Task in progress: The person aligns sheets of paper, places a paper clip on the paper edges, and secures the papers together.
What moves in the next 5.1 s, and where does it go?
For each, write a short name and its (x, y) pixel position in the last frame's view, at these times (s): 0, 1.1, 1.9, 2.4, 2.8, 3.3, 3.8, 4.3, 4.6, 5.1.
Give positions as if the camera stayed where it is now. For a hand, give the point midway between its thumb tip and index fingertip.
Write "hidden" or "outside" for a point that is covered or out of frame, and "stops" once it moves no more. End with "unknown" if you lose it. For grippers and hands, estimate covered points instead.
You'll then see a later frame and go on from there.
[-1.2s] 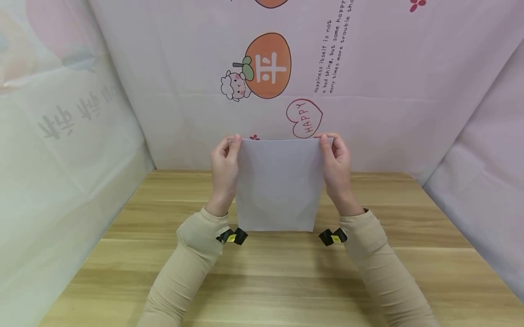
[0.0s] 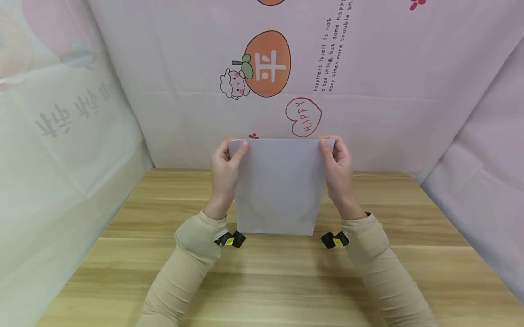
left hand: (252, 145) (251, 144) (250, 147) (243, 149) stops
right hand: (325, 141) (325, 138) (322, 142) (325, 147) (324, 147) (324, 147) (328, 147) (333, 151) (336, 155) (338, 161)

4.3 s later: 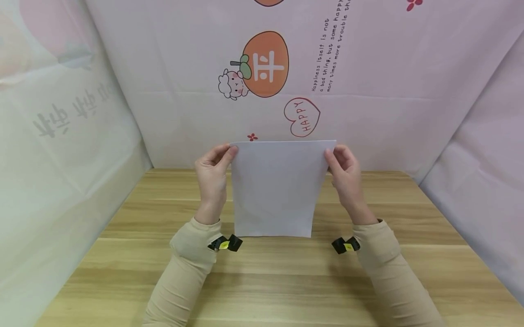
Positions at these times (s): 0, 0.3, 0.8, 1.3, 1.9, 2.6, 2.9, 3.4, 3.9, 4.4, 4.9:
right hand: (331, 151) (334, 155) (336, 161) (334, 170) (330, 177) (333, 181) (335, 185) stops

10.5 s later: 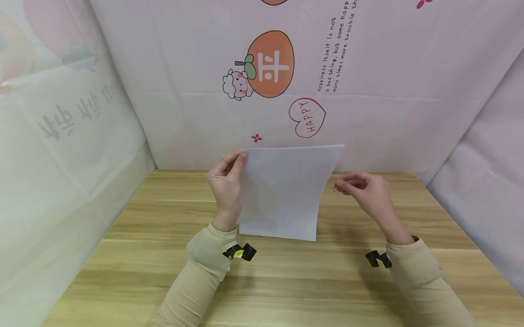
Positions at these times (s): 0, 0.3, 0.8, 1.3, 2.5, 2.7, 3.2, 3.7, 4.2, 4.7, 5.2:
small red paper clip: (335, 190) (332, 187) (325, 181) (319, 172) (295, 152) (291, 150) (284, 146) (277, 144) (269, 145) (265, 145) (263, 146)
right hand: (343, 182) (341, 181) (334, 175) (327, 166) (303, 146) (299, 143) (293, 138) (284, 136) (276, 137) (271, 138) (269, 140)

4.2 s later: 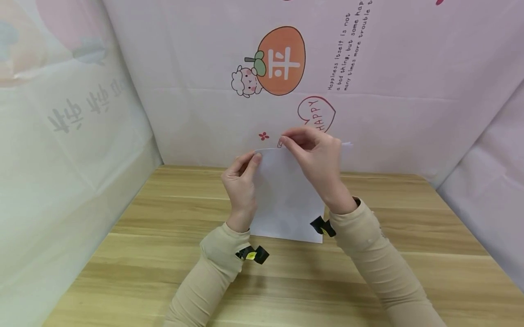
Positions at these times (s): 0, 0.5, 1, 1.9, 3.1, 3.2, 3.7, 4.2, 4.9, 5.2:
small red paper clip: (280, 144) (276, 145) (273, 145) (271, 147) (271, 149) stops
right hand: (288, 137) (283, 138) (280, 139) (278, 142) (277, 144) (277, 145) (276, 145) stops

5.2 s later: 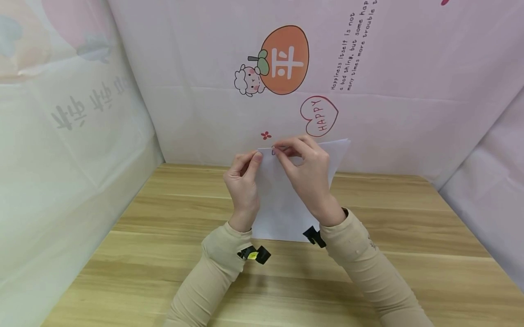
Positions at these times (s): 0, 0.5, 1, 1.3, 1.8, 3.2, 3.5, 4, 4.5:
small red paper clip: (274, 151) (274, 152) (273, 152) (273, 153) (272, 152) (271, 152) (268, 151) (266, 150) (263, 148)
right hand: (279, 148) (279, 149) (279, 150) (280, 150) (280, 149) (298, 146) (320, 141) (342, 142) (337, 156)

